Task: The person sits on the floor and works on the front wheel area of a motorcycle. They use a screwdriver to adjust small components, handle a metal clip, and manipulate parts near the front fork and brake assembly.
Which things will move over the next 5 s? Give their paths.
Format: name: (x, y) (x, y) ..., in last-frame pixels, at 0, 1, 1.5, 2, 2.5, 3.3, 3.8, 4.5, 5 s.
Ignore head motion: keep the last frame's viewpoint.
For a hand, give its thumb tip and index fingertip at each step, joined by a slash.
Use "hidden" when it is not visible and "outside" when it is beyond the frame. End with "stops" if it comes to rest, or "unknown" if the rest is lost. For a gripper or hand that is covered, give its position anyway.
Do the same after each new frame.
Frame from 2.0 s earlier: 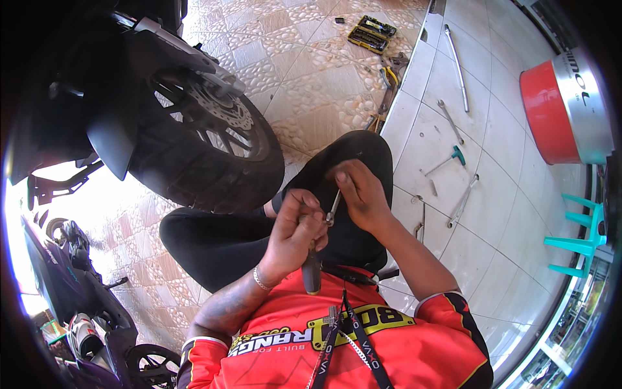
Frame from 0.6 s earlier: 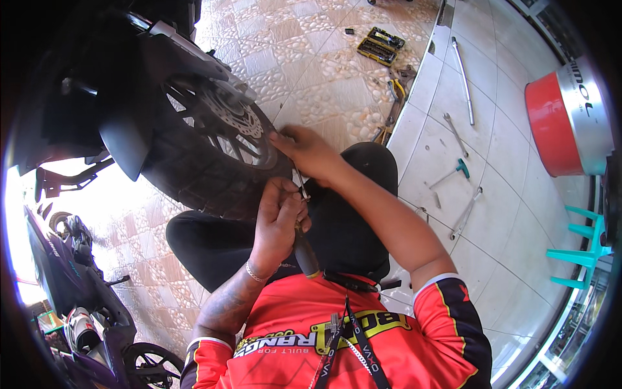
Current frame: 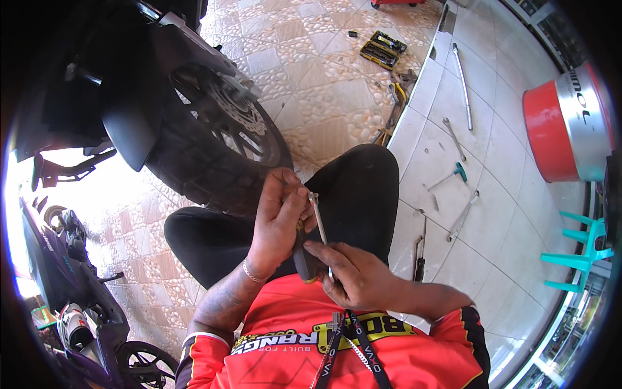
small silver open-end wrench: (322, 231) (301, 194) (312, 230) (295, 174) (315, 216) (320, 199) (317, 215) (321, 207) (315, 217)
left hand: (301, 186)/(295, 178) (294, 191)/(286, 184) (291, 186)/(283, 177) (289, 194)/(281, 184) (295, 189)/(288, 176) (298, 196)/(292, 183) (300, 198)/(296, 186) (298, 197)/(296, 187) (295, 196)/(295, 186)
right hand: (324, 276)/(312, 242) (290, 166)/(281, 168) (310, 277)/(303, 248) (273, 132)/(280, 132) (314, 265)/(306, 233) (337, 182)/(320, 187) (319, 214)/(316, 194) (313, 216)/(313, 196) (311, 216)/(309, 199)

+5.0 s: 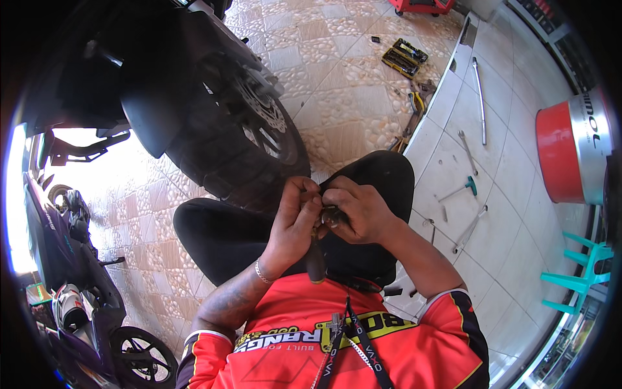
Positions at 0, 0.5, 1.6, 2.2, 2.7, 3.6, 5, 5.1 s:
small silver open-end wrench: (332, 220) (336, 215) (335, 226) (363, 209) (364, 199) (364, 204) (346, 220) (342, 223)
left hand: (315, 197)/(315, 187) (319, 201)/(317, 190) (320, 210)/(320, 201) (319, 207)/(319, 197) (323, 208)/(321, 201) (324, 212)/(323, 204) stops
right hand: (328, 219)/(329, 201) (331, 221)/(330, 200) (334, 222)/(334, 209) (332, 218)/(332, 210) (335, 222)/(335, 214) (337, 225)/(337, 220) (338, 226)/(344, 218) (338, 226)/(343, 217)

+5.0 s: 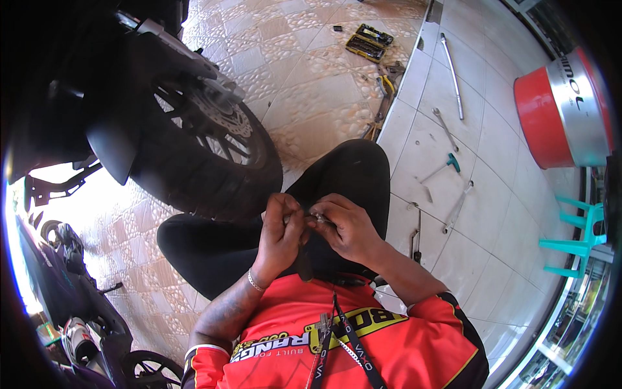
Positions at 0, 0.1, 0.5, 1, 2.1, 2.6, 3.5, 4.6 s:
small silver open-end wrench: (320, 217) (316, 220) (315, 206) (312, 208) (318, 208) (323, 211) (340, 205) (423, 175)
adjustable wrench with gray and yellow handle: (303, 264) (305, 265) (306, 264) (305, 262) (307, 265) (307, 267) (306, 258) (406, 180)
left hand: (299, 213)/(296, 208) (299, 213)/(294, 208) (301, 213)/(296, 208) (298, 213)/(292, 208) (306, 221)/(301, 214) (307, 222)/(302, 217) (307, 215)/(306, 209) (329, 202)/(316, 170)
right hand: (312, 224)/(317, 215) (311, 225)/(315, 215) (309, 218)/(313, 226) (308, 225)/(314, 220) (314, 225)/(318, 235) (317, 228)/(320, 232) (334, 217)/(337, 205) (419, 175)/(424, 175)

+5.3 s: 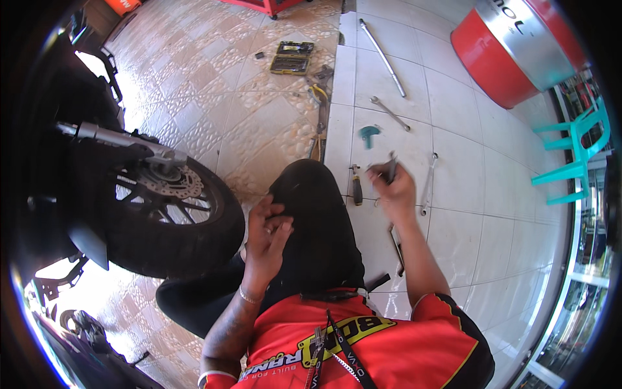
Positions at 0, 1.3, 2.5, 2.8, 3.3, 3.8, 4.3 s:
small silver open-end wrench: (392, 167) (292, 196) (295, 185) (283, 192) (294, 193) (274, 195) (274, 211)
green T-handle hex key: (369, 134) (232, 243) (229, 253) stops
small metal bolt: hidden (267, 219) (269, 226) (270, 228) (271, 227) (271, 233) (269, 234)
left hand: (286, 225)/(268, 196) (252, 235)/(255, 220) (251, 242)/(258, 226) (253, 243)/(260, 228) (255, 242)/(263, 226) (257, 246)/(264, 229) (256, 246)/(264, 232)
right hand: (371, 177)/(374, 175) (274, 219)/(275, 216) (289, 166)/(287, 187) (276, 161)/(278, 187) (286, 163)/(275, 188) (260, 166)/(266, 189) (260, 187)/(263, 204)

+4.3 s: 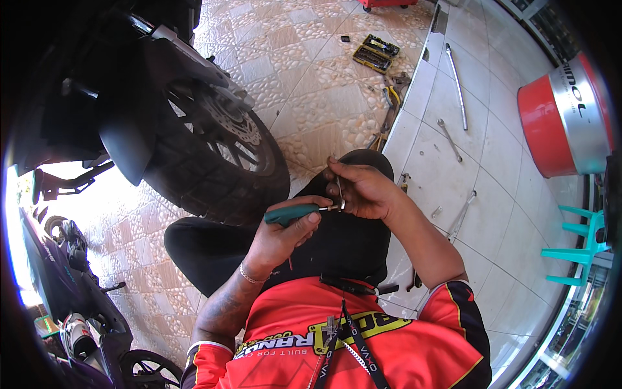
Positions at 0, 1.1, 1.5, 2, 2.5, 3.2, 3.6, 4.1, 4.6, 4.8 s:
small silver open-end wrench: (339, 187) (330, 234) (332, 216) (319, 164) (321, 231) (320, 171) (338, 176) (338, 217) (324, 187) (327, 158)
green T-handle hex key: (291, 214) (277, 206) (284, 208) (271, 207) (273, 205) (271, 205) (276, 208) (276, 204) (274, 207) (275, 209)
small metal bolt: (334, 207) (320, 195) (327, 199) (318, 195) (320, 194) (316, 193) (321, 196) (317, 191) (318, 194) (320, 197)
left hand: (319, 214)/(327, 203) (303, 202)/(313, 192) (309, 205)/(318, 195) (298, 204)/(307, 191) (299, 203)/(308, 191) (295, 202)/(305, 189) (301, 204)/(310, 192) (299, 199)/(306, 189) (298, 204)/(306, 191) (299, 205)/(308, 194)
right hand: (334, 159)/(330, 177) (333, 246)/(324, 236) (329, 229)/(333, 208) (320, 176)/(307, 146) (321, 251)/(306, 253) (321, 160)/(316, 157) (345, 181)/(325, 174) (352, 254)/(340, 239) (323, 183)/(314, 169) (329, 155)/(313, 140)

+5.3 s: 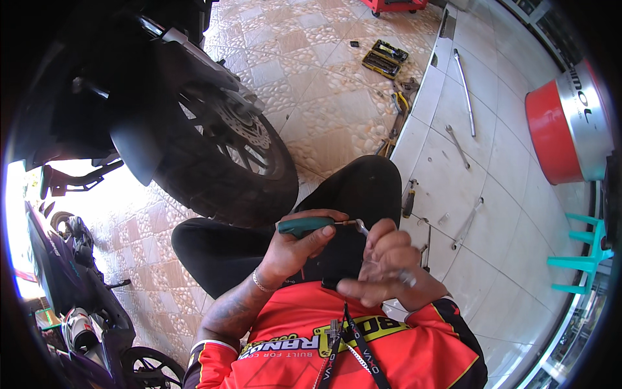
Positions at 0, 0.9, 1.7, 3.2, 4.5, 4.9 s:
green T-handle hex key: (305, 227) (287, 219) stops
small metal bolt: (353, 223) (331, 211) (333, 212) (331, 215) (331, 217) (326, 213)
left hand: (331, 227)/(340, 214) (314, 217)/(322, 206) (313, 219)/(322, 208) (313, 219)/(322, 210) (314, 223)/(324, 213) (310, 219)/(320, 211)
right hand: (340, 283)/(347, 287) (335, 223)/(339, 214) (336, 216)/(339, 209) (335, 216)/(336, 215) (334, 213)/(337, 213) (336, 210)/(333, 208)

